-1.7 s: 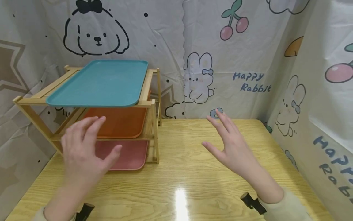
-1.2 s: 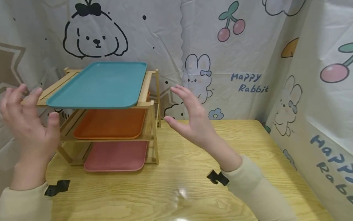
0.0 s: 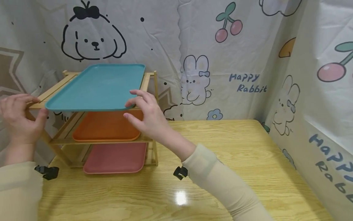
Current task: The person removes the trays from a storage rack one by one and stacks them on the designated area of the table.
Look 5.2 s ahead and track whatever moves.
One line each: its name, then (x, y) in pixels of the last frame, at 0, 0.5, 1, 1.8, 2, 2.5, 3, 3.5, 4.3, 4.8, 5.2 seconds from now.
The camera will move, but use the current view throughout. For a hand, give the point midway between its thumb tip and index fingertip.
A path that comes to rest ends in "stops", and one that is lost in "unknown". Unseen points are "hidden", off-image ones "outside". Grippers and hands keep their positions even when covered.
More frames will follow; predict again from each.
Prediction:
teal tray: (101, 86) (104, 88) (114, 89) (127, 88) (128, 87) (128, 88) (132, 87) (143, 87) (147, 88) (158, 89) (174, 89)
left hand: (45, 104) (47, 104) (51, 105) (60, 105) stops
right hand: (127, 111) (137, 110) (153, 106) (170, 98) (172, 96) (172, 90) (174, 90) (191, 86) (190, 91) (203, 89) (219, 88)

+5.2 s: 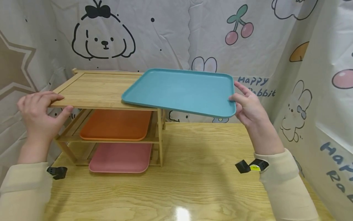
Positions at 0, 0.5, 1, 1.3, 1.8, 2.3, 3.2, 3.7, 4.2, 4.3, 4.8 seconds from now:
teal tray: (183, 91) (202, 92) (220, 99) (220, 110) (215, 124) (210, 134) (208, 140) (207, 143) stops
right hand: (230, 91) (248, 93) (264, 101) (262, 110) (251, 121) (244, 129) (237, 132) (235, 137) (236, 141) (235, 141) (235, 136)

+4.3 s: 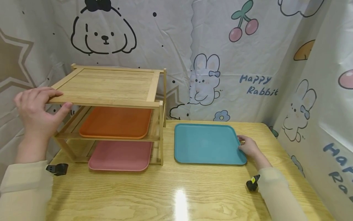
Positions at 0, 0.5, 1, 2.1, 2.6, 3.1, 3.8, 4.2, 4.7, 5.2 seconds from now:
orange tray: (119, 115) (119, 115) (119, 115) (119, 115) (119, 115) (119, 115) (119, 116) (123, 120) (125, 125) (123, 132)
right hand: (237, 140) (236, 136) (234, 128) (195, 138) (160, 148) (144, 141) (136, 144) (141, 150) (148, 153) (150, 154)

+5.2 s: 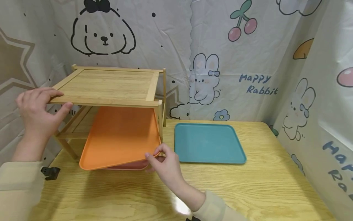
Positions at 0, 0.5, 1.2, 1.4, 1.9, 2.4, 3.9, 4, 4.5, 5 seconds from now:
orange tray: (122, 132) (121, 137) (120, 144) (120, 144) (117, 152) (122, 162) (183, 167) (188, 167) (217, 166) (230, 151)
right hand: (150, 154) (157, 146) (159, 149) (157, 149) (165, 149) (175, 147) (225, 134) (229, 134) (251, 130) (265, 125)

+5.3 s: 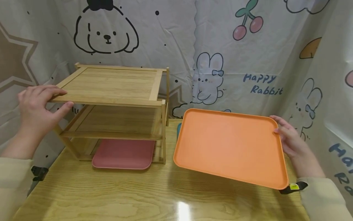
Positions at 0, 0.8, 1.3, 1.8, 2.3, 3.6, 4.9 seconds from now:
orange tray: (230, 145) (221, 142) (217, 142) (215, 139) (216, 139) (212, 141) (212, 141)
right hand: (268, 124) (252, 122) (245, 123) (243, 126) (244, 129) (238, 135) (233, 125)

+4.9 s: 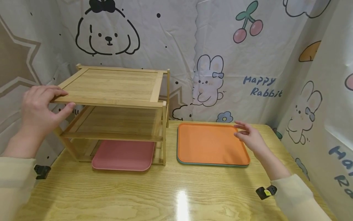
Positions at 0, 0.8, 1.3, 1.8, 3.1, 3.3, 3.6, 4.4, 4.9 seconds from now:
pink tray: (126, 149) (126, 149) (126, 149) (126, 149) (126, 149) (126, 149) (129, 155) (133, 160) (133, 163)
right hand: (233, 127) (215, 136) (191, 148) (168, 161) (145, 170) (147, 172) (151, 177) (158, 176) (160, 172)

